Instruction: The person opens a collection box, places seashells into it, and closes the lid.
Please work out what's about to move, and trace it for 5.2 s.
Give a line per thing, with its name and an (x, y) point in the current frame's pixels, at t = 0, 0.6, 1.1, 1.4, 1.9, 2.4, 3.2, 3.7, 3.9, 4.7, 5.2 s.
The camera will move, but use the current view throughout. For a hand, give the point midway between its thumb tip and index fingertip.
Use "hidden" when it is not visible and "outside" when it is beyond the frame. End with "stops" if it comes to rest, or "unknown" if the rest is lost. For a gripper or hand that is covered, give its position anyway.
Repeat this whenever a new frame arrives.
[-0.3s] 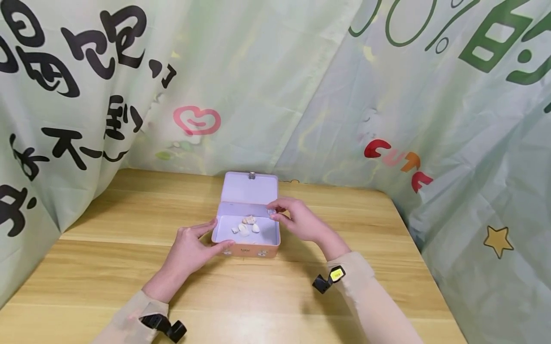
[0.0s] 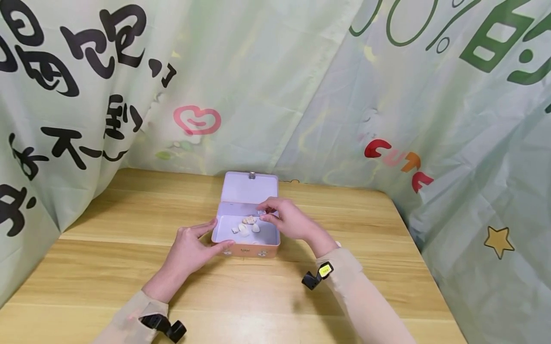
small dark seashell: (262, 213) (251, 219) (250, 231) stops
white seashell: (338, 244) (338, 244) (338, 244) (338, 244) hidden hidden hidden (338, 245) (338, 246) (332, 230) (317, 222)
right hand: (262, 216) (253, 221) (254, 219) (262, 217) (286, 219) (313, 225) (336, 241) (339, 247) (340, 247) (333, 232) (317, 223)

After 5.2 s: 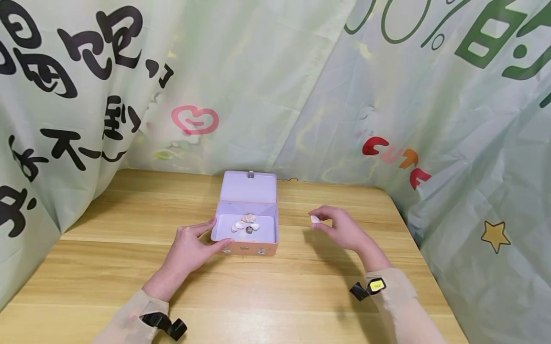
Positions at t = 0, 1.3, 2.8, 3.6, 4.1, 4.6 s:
white seashell: (315, 220) (268, 208) (247, 219) (255, 233) stops
left hand: (227, 230) (227, 230) (227, 231) (224, 192) (226, 184) (227, 185)
right hand: (315, 221) (266, 212) (248, 223) (277, 194) stops

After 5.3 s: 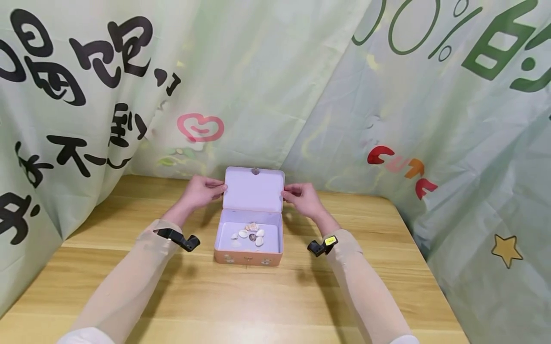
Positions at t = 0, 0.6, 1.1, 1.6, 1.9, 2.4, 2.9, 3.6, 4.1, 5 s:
pink tin box's hinged lid: (254, 189) (254, 189) (254, 190) (254, 192) (254, 193) (254, 196) (253, 200) (253, 203) (252, 206) (251, 214)
left hand: (229, 187) (230, 185) (230, 185) (231, 187) (232, 190) (232, 194) (231, 200) (231, 202) (230, 205) (229, 212)
right hand: (286, 192) (287, 192) (287, 193) (288, 195) (288, 197) (289, 201) (289, 206) (291, 210) (281, 224) (255, 231)

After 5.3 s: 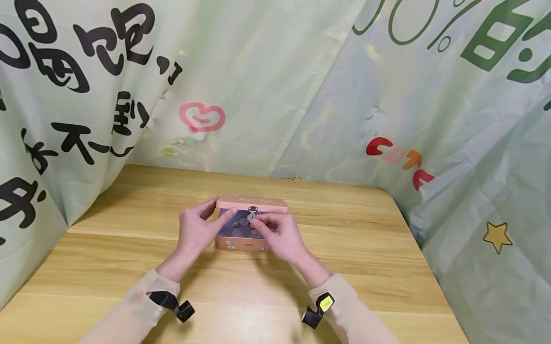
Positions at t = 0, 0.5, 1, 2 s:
pink tin box's hinged lid: (251, 204) (251, 208) (252, 213) (250, 219)
left hand: (230, 204) (230, 212) (230, 220) (230, 230)
right hand: (255, 224) (255, 235) (253, 245) (254, 256)

